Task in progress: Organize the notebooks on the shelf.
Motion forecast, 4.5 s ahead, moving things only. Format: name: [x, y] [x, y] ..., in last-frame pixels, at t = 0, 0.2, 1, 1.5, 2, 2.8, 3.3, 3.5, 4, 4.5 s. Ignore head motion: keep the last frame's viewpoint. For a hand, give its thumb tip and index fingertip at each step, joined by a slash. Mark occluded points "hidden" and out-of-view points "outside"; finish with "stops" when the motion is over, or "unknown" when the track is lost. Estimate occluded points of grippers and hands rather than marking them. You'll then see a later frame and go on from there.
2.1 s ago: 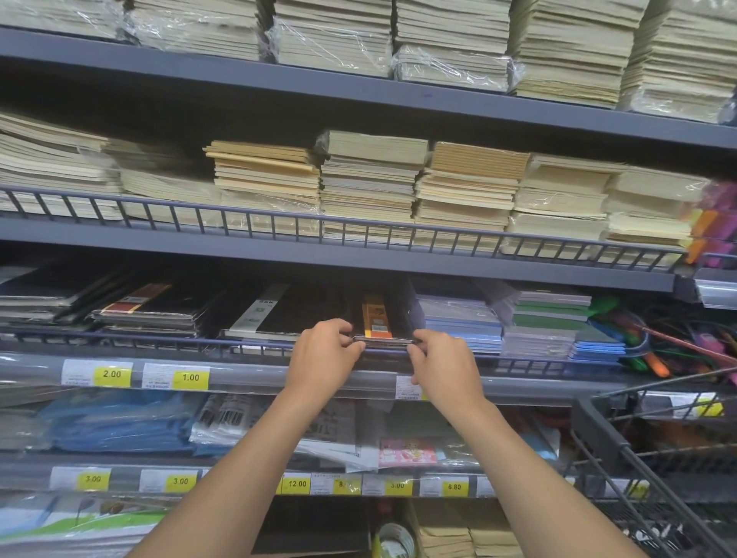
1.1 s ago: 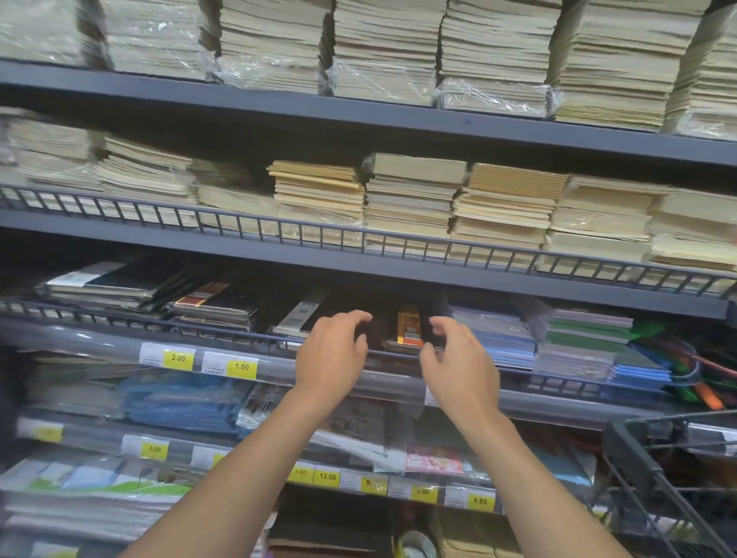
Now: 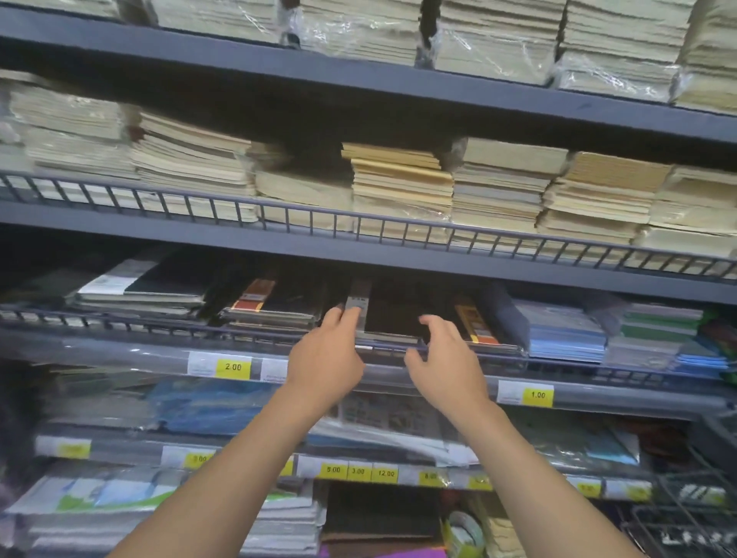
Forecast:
left hand: [343, 345]/[354, 305] [345, 343]/[353, 307] [342, 341]/[365, 305] [357, 343]/[363, 302] [351, 336]/[355, 301] [348, 335]/[356, 298] [353, 345]/[360, 305] [358, 347]/[361, 305] [362, 350]/[369, 310] [309, 339]/[319, 306]
right hand: [408, 344]/[420, 314] [404, 339]/[424, 312] [410, 345]/[412, 309] [402, 345]/[414, 312] [405, 347]/[417, 309] [424, 349]/[429, 310] [427, 351]/[426, 316] [420, 356]/[419, 319] [413, 356]/[418, 321] [373, 343]/[383, 309]

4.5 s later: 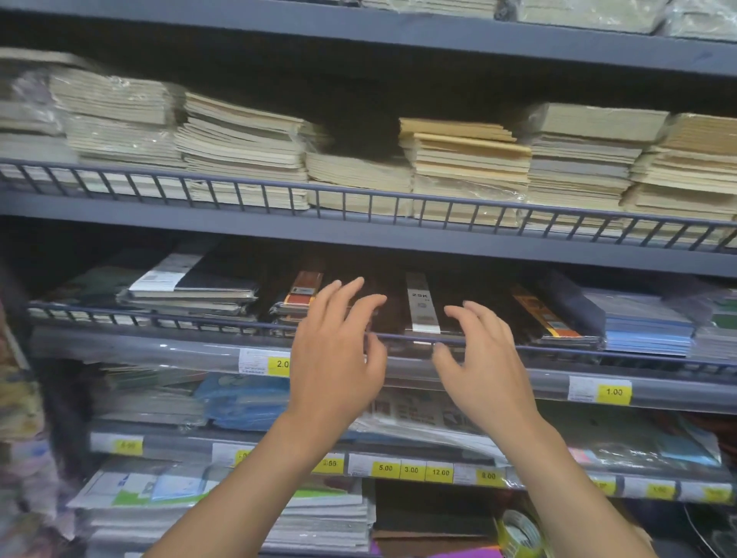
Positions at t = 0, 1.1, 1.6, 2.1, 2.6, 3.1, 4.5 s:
black notebook stack with red band: [313, 291] [337, 295] [332, 295] [338, 294] stops
left hand: [371, 336]/[379, 300] [283, 310]/[269, 284] [270, 298]/[272, 290] [287, 302]/[280, 305] [291, 313]/[282, 303] [293, 312]/[282, 318] [296, 298]/[282, 325]
right hand: [438, 340]/[447, 302] [353, 312]/[372, 289] [355, 310]/[367, 293] [359, 306]/[373, 285] [356, 311]/[376, 282] [355, 313]/[374, 283] [360, 304]/[373, 284]

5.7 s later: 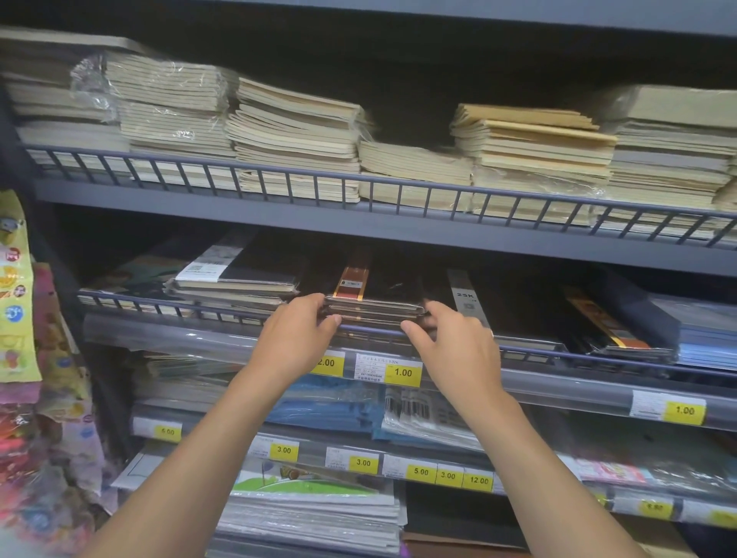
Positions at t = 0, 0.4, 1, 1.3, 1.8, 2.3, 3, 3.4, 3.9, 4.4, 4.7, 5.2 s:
left hand: [337, 312]/[328, 323] [338, 317]/[322, 287] [330, 321]/[322, 301] [334, 316]/[325, 299] [235, 293]/[253, 270] [207, 291]/[188, 254] [184, 270]/[196, 259] [196, 284]/[200, 254] [206, 288]/[203, 247] [205, 294]/[202, 252] [205, 293]/[193, 253] [204, 296]/[202, 280]
right hand: [402, 317]/[422, 297] [405, 332]/[430, 288] [412, 344]/[432, 294] [426, 351]/[428, 295] [351, 327]/[354, 287] [252, 299]/[282, 257] [259, 291]/[290, 263] [255, 290]/[294, 258] [266, 289]/[297, 257] [262, 301]/[297, 258] [271, 298]/[302, 258] [257, 298]/[297, 261]

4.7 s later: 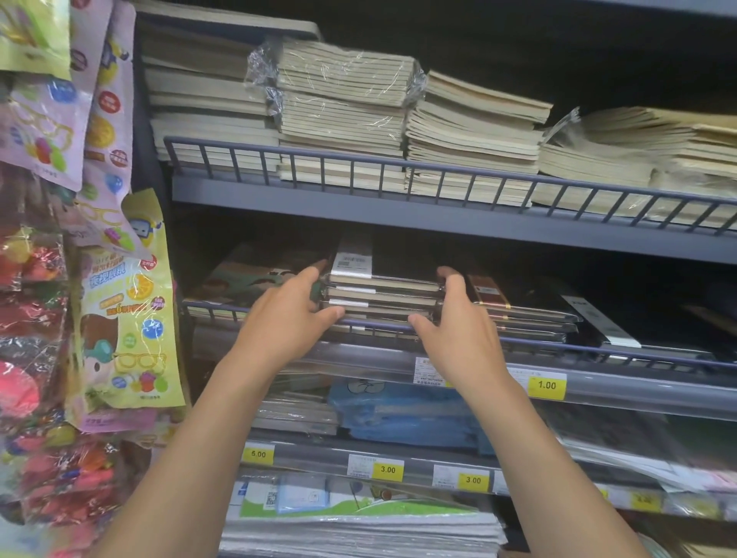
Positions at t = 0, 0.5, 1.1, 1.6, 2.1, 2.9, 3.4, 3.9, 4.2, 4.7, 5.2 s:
left hand: [346, 304]/[318, 260] [340, 307]/[322, 289] [346, 293]/[323, 264] [337, 306]/[334, 289] [337, 305]/[333, 272] [335, 305]/[336, 271] [339, 307]/[322, 278] [335, 305]/[331, 287] [329, 303]/[314, 276] [338, 307]/[324, 293] [338, 292]/[325, 258]
right hand: [415, 308]/[444, 265] [407, 308]/[441, 268] [423, 303]/[446, 274] [422, 305]/[438, 277] [424, 294]/[441, 273] [425, 294]/[437, 265] [412, 309]/[439, 262] [412, 312]/[447, 262] [417, 315]/[443, 275] [418, 314]/[430, 312] [420, 300]/[437, 288]

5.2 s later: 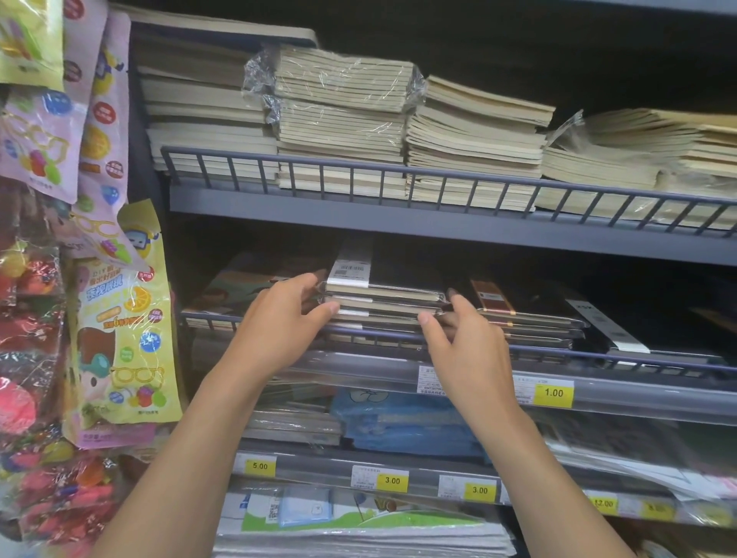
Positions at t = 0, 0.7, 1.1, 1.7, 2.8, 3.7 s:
left hand: [339, 301]/[326, 266] [341, 300]/[329, 257] [344, 301]/[329, 256] [500, 349]/[482, 293] [475, 319]/[469, 298] [489, 333]/[473, 296]
right hand: [423, 308]/[440, 295] [427, 314]/[440, 287] [446, 324]/[458, 287] [551, 336]/[573, 299] [560, 331]/[574, 298] [564, 331]/[585, 304]

